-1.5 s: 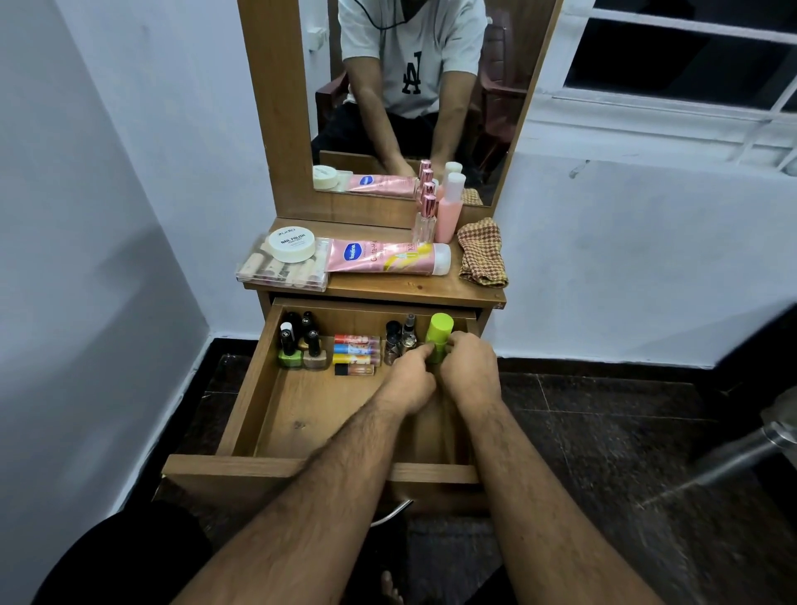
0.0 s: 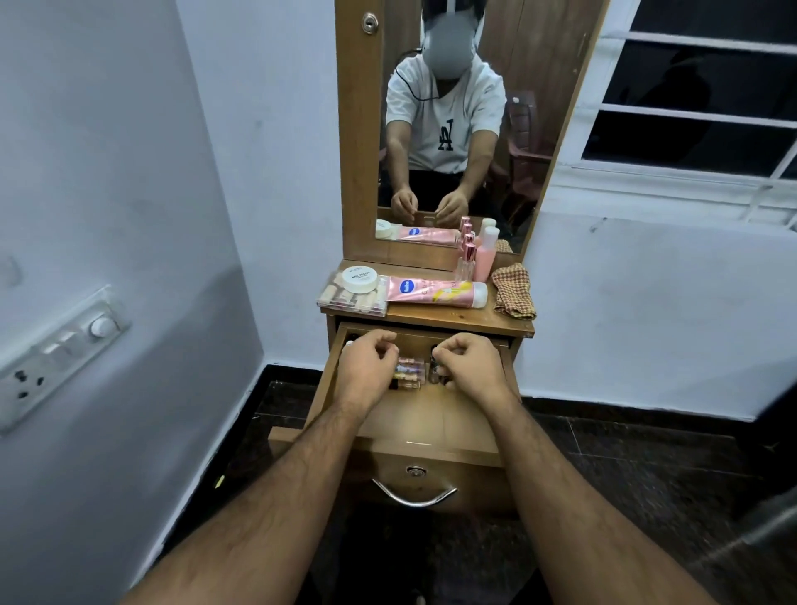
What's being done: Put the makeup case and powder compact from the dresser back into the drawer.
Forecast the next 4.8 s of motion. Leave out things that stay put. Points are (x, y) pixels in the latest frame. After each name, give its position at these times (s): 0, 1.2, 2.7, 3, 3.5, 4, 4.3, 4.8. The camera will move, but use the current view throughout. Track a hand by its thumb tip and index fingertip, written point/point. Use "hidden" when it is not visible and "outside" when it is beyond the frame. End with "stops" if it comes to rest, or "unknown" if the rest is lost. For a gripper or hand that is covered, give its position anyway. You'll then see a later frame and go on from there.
clear plastic makeup case: (354, 296) (341, 295) (350, 293) (378, 341) (385, 413) (379, 419) (379, 413) (374, 412)
round white compact jar: (360, 278) (360, 278) (386, 272) stops
left hand: (392, 345)/(392, 333) (309, 290)/(309, 300) (312, 298)/(315, 303) (338, 348)/(340, 357) (362, 416)/(353, 412) (351, 413)/(349, 408) (346, 419)/(356, 402) (349, 420)/(356, 404)
right hand: (436, 351)/(436, 356) (367, 303)/(368, 315) (372, 275)/(388, 279) (399, 336)/(404, 332) (401, 413)/(402, 407) (405, 425)/(406, 421) (406, 410)/(402, 405) (416, 421)/(401, 415)

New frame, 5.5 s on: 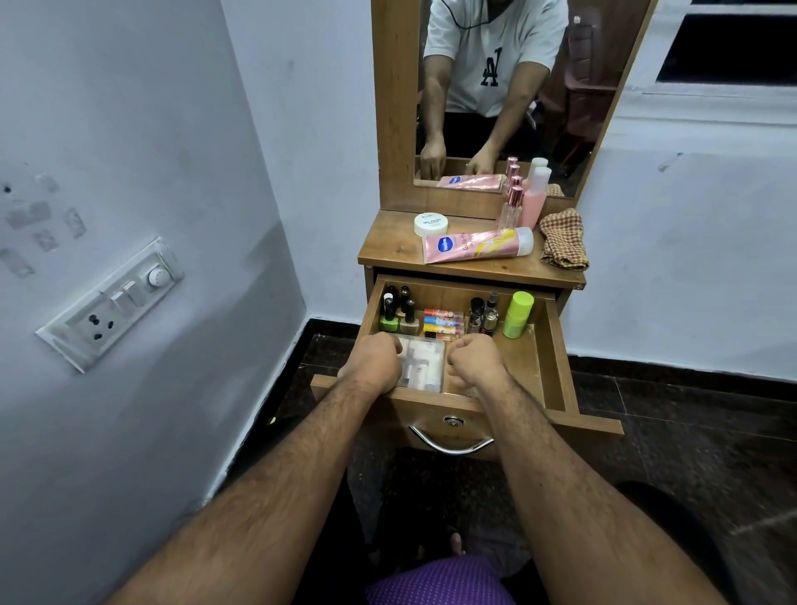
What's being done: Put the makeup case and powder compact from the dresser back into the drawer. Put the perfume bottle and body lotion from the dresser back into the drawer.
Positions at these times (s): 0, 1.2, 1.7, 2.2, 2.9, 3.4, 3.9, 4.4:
round white compact jar: (431, 225) (425, 206) (421, 303) (416, 350) (413, 356) stops
left hand: (395, 358)/(402, 345) (408, 207)/(412, 205) (405, 303)/(404, 295) (393, 346)/(395, 340) (392, 348)/(392, 342) (398, 336)/(401, 331) (426, 314)/(426, 302) (512, 206)/(501, 198)
right hand: (457, 358)/(445, 356) (447, 204)/(440, 204) (432, 309)/(431, 300) (441, 358)/(429, 349) (440, 367)/(425, 361) (443, 358)/(429, 354) (477, 316)/(473, 305) (552, 209)/(551, 201)

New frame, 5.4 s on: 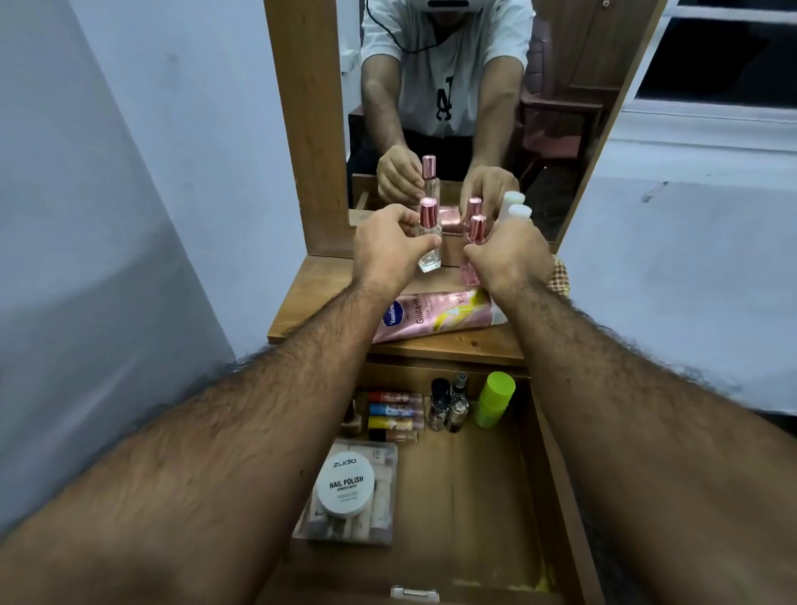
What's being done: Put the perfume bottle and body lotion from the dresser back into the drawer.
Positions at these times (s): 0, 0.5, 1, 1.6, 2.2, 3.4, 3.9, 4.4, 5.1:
slim clear perfume bottle: (428, 236) (426, 307) (421, 459) (425, 484) stops
pink glass perfume bottle: (474, 250) (483, 286) (453, 479) (452, 485) stops
pink bottle with white cap: (517, 218) (517, 218) (517, 218) (517, 218) (517, 218) (517, 218) (511, 237) (523, 368) (496, 487)
left hand: (440, 236)/(421, 220) (440, 304)/(428, 296) (436, 451)/(416, 451) (419, 461)/(415, 465) (423, 475)/(415, 470) (488, 247)/(489, 232) (498, 234)/(500, 224) (504, 359)/(502, 340) (478, 493)/(500, 482)
right hand: (472, 240)/(490, 242) (481, 266)/(503, 291) (460, 465)/(467, 487) (464, 473)/(470, 479) (456, 488)/(467, 491) (537, 266)/(541, 258) (518, 233)/(517, 227) (532, 367)/(533, 348) (514, 470)/(498, 473)

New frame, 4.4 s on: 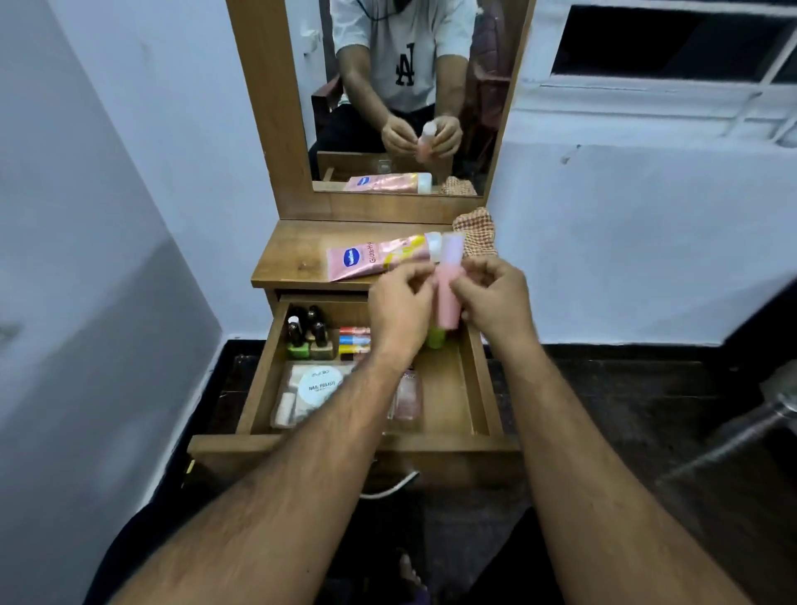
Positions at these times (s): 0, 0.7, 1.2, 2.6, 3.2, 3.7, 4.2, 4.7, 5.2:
pink bottle with white cap: (448, 284) (438, 383) (434, 392) stops
pink Vaseline lotion tube: (384, 254) (384, 254) (384, 254) (384, 254) (385, 255) (378, 264) (380, 425) (386, 442) (386, 457)
left hand: (433, 278)/(433, 265) (424, 385)/(441, 377) (407, 374)/(417, 366) (403, 361)/(405, 353) (343, 258)/(325, 258) (328, 258)/(323, 262) (338, 407)/(329, 407) (340, 425)/(339, 424) (347, 415)/(335, 415)
right hand: (454, 282)/(456, 270) (450, 366)/(441, 373) (448, 378)/(448, 375) (430, 365)/(433, 364) (425, 258)/(417, 216) (421, 288)/(424, 246) (437, 417)/(426, 390) (449, 419)/(434, 414) (443, 412)/(433, 409)

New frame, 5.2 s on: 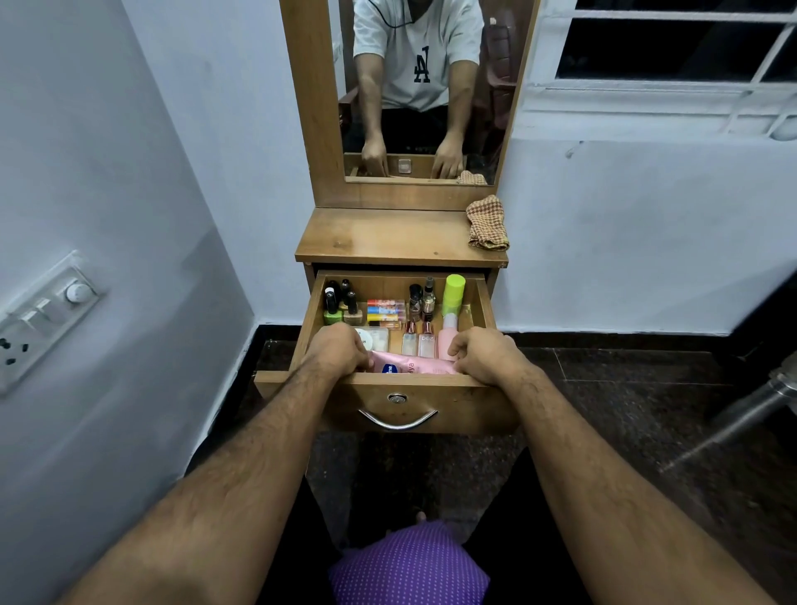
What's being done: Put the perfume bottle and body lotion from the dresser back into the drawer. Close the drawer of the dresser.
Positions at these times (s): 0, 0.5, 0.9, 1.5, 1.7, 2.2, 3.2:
wooden drawer with metal handle: (397, 348) (397, 348) (396, 350) (395, 359) (394, 360) (398, 333) (401, 294)
left hand: (377, 362)/(367, 362) (370, 355)/(362, 351) (377, 349)/(363, 333) (383, 417)/(357, 363) (383, 424)/(356, 364) (389, 393)/(363, 331) (382, 318)/(349, 277)
right hand: (458, 361)/(449, 358) (459, 342)/(458, 345) (464, 331)/(468, 331) (423, 410)/(454, 359) (418, 422)/(453, 364) (416, 391)/(448, 330) (415, 326)/(450, 285)

